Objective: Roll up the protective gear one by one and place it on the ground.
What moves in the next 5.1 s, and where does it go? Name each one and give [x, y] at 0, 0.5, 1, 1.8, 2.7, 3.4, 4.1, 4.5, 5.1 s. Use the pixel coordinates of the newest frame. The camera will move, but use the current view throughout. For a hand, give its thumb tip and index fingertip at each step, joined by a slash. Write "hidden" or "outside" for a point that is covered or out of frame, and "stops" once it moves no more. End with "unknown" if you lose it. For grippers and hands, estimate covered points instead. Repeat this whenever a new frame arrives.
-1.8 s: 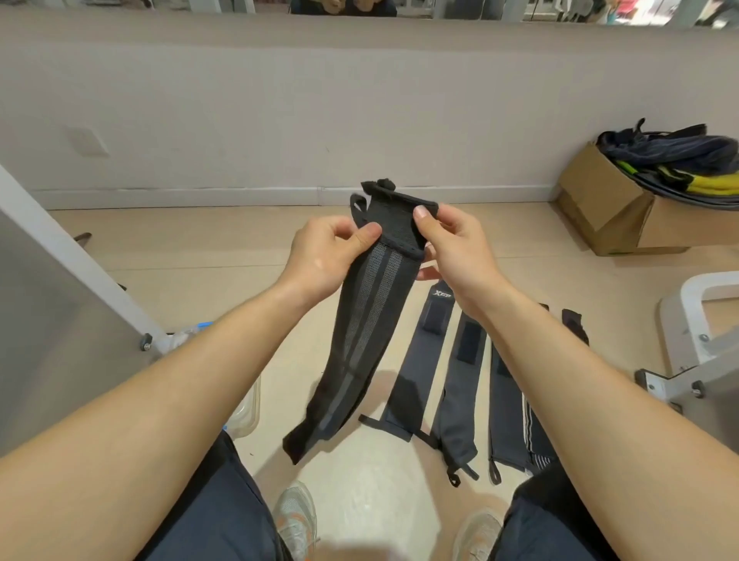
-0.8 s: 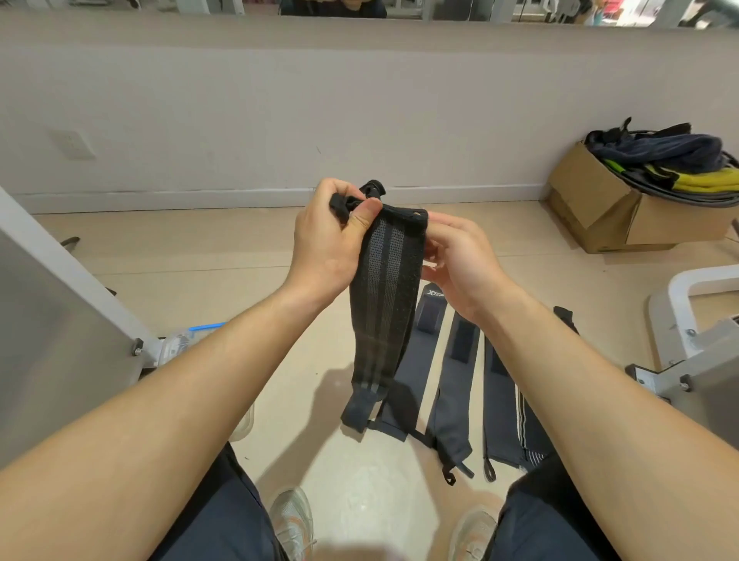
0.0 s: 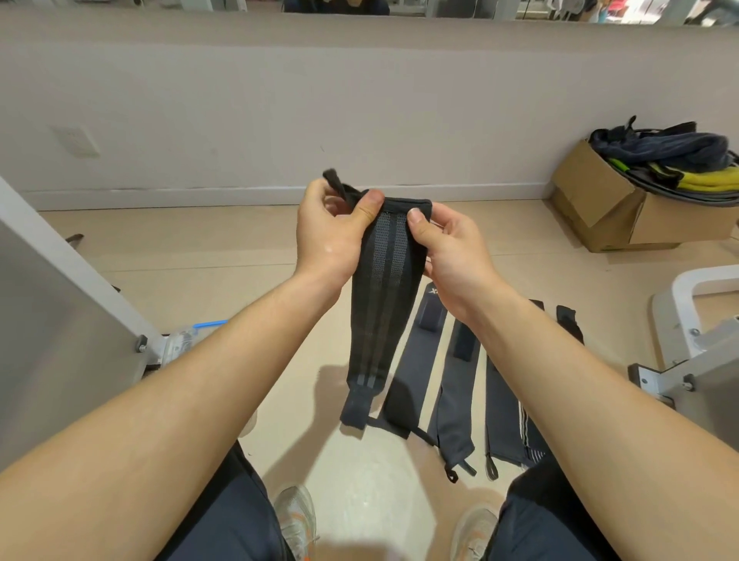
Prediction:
black wrist wraps with grey stripes: [382, 295] [394, 312] [388, 317] [392, 322] [382, 317] [396, 313] [391, 323] [391, 320] [389, 313]
left hand: [380, 192]/[358, 191] [361, 204]/[356, 204] [377, 217]/[357, 208] [368, 216]/[367, 206] [376, 207]/[371, 214] [385, 210]/[393, 215] [390, 225]/[392, 220] [384, 221]/[395, 232] [385, 241]/[393, 215]
right hand: [409, 214]/[394, 210] [416, 209]/[395, 216] [397, 213]/[382, 211] [401, 217]/[395, 223] [392, 210]/[390, 212] [396, 226]/[396, 215] [403, 228]/[398, 221] [402, 234]/[398, 218] [403, 219]/[397, 219]

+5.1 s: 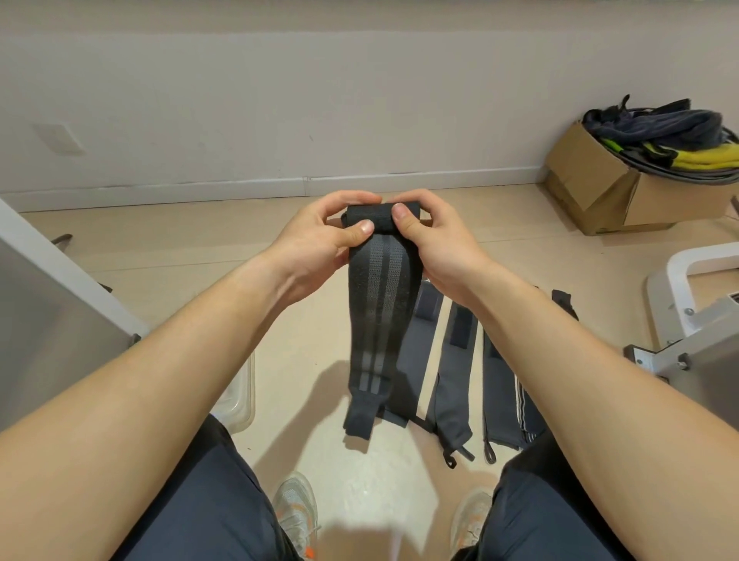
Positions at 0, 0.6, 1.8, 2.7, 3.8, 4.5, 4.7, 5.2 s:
black wrist wraps with grey stripes: [379, 303] [359, 309] [359, 300] [362, 293] [371, 296] [376, 291] [369, 291] [364, 291]
left hand: [372, 229]/[380, 203] [370, 216]/[368, 215] [362, 196]/[382, 222] [367, 195]/[380, 209] [374, 179]/[374, 210] [377, 209]/[366, 200] [381, 193]/[370, 204] [369, 198]/[362, 200]
right hand: [390, 207]/[384, 207] [380, 228]/[383, 207] [378, 218]/[377, 206] [393, 207]/[384, 213] [383, 206]/[375, 216] [382, 180]/[372, 209] [386, 195]/[379, 207] [379, 188]/[376, 209]

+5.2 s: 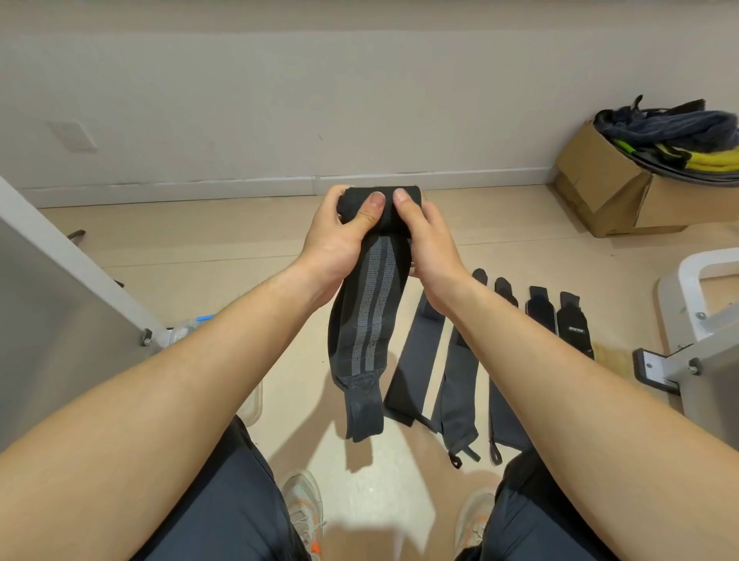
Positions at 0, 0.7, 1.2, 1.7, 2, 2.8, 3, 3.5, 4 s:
black wrist wraps with grey stripes: [374, 289] [380, 289] [397, 288] [387, 288] [385, 273] [385, 287] [351, 235] [331, 241] [345, 253]
left hand: [381, 198]/[373, 200] [374, 193]/[370, 201] [387, 217]/[377, 195] [371, 189]/[382, 207] [374, 196]/[357, 194] [381, 244]/[375, 238] [328, 198]/[331, 209] [304, 209]/[279, 207] [345, 227]/[320, 198]
right hand: [391, 188]/[387, 208] [389, 203]/[388, 197] [402, 194]/[391, 213] [388, 200]/[384, 217] [395, 204]/[370, 225] [374, 219]/[369, 248] [382, 239]/[381, 265] [406, 255]/[419, 256] [388, 315]/[389, 298]

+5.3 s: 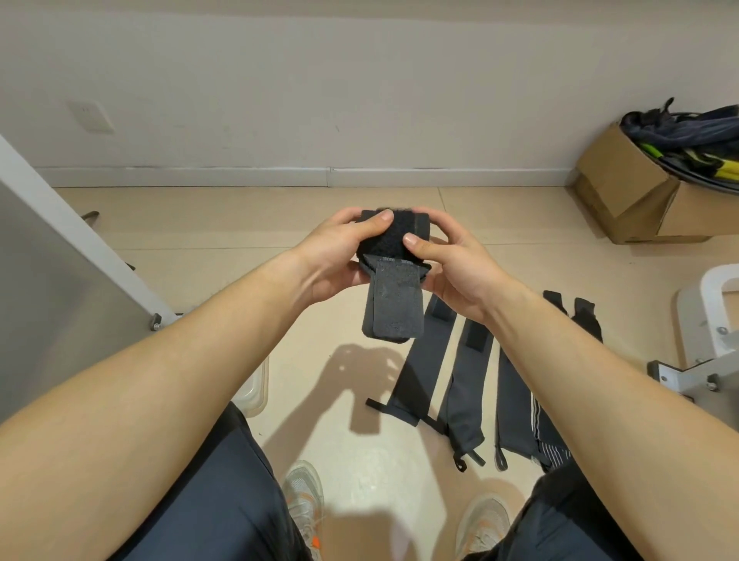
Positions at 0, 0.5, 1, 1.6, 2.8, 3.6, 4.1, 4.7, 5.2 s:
black wrist wraps with grey stripes: [393, 254] [366, 228] [394, 245] [427, 240] [437, 253] [412, 215] [404, 235] [411, 255] [398, 266]
left hand: [391, 216]/[390, 219] [354, 198]/[352, 201] [397, 233]/[383, 211] [437, 216]/[421, 212] [441, 283]/[433, 226] [427, 220]/[397, 191] [410, 218]/[377, 225] [417, 310]/[413, 224] [397, 300]/[389, 239]
right hand: [404, 239]/[404, 212] [406, 276]/[387, 249] [425, 235]/[415, 235] [462, 190]/[468, 202] [447, 221]/[464, 232] [450, 207]/[432, 239] [437, 250]/[424, 239] [444, 263]/[437, 260] [412, 245]/[419, 263]

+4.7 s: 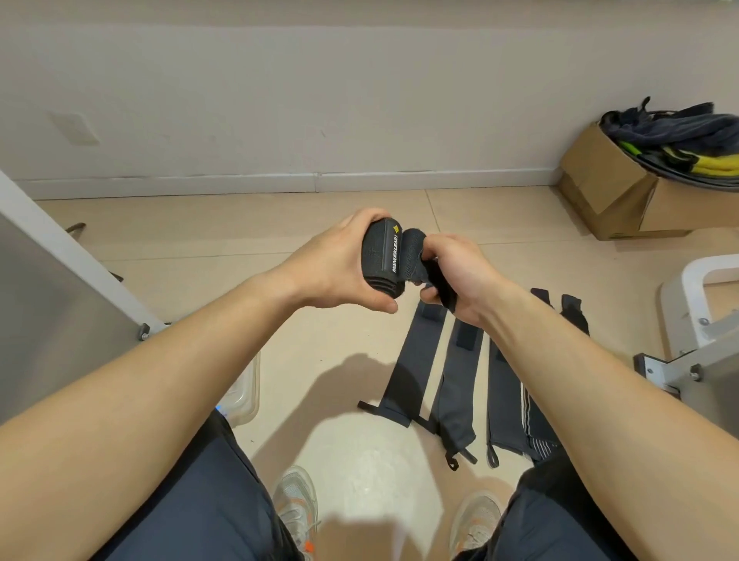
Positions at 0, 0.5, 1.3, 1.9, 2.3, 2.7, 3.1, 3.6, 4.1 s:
black wrist wraps with grey stripes: [390, 257] [378, 269] [393, 274] [386, 260] [393, 240] [398, 237] [403, 235] [400, 235] [372, 232]
left hand: [397, 311]/[392, 227] [379, 301]/[370, 242] [387, 311]/[372, 259] [408, 304]/[388, 252] [410, 275]/[387, 201] [375, 219]/[376, 199] [362, 210]/[379, 202] [366, 230]/[359, 225] [355, 206]/[388, 232]
right hand: [423, 264]/[415, 261] [391, 247]/[400, 264] [384, 230]/[379, 261] [385, 251]/[374, 277] [402, 230]/[379, 234] [410, 221]/[388, 228] [408, 227]/[395, 230] [404, 231]/[391, 230] [391, 215]/[362, 222]

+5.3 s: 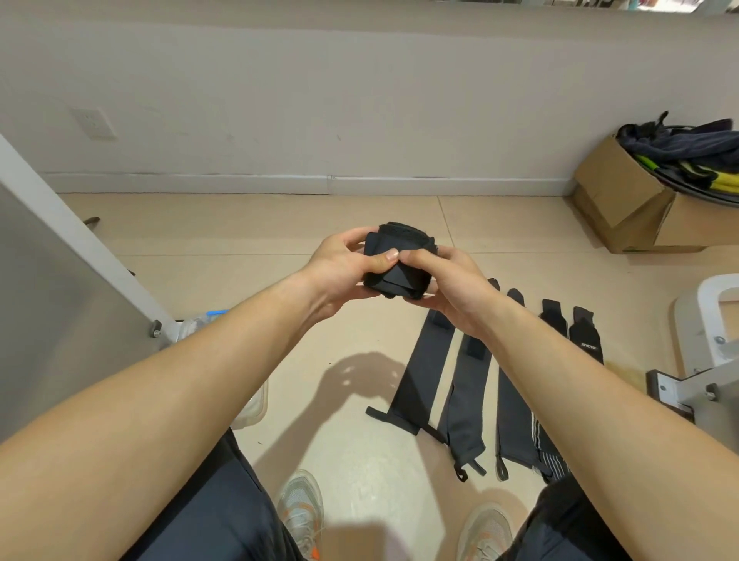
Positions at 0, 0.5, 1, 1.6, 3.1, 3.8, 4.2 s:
black wrist wraps with grey stripes: [400, 260] [373, 308] [354, 339] [353, 343] stops
dark Xtep wrist wraps with white logo: [428, 361] [428, 361] [428, 361] [428, 361] [456, 313] [574, 297] [639, 377]
left hand: [397, 257]/[390, 236] [367, 337]/[367, 287] [351, 359]/[347, 328] [355, 360]/[339, 325] [414, 374]/[407, 382] [451, 241]/[466, 241] [454, 229]/[449, 242]
right hand: [399, 256]/[397, 255] [375, 334]/[377, 293] [353, 359]/[355, 327] [347, 362]/[361, 335] [426, 370]/[430, 376] [511, 266]/[495, 250] [508, 234]/[500, 220]

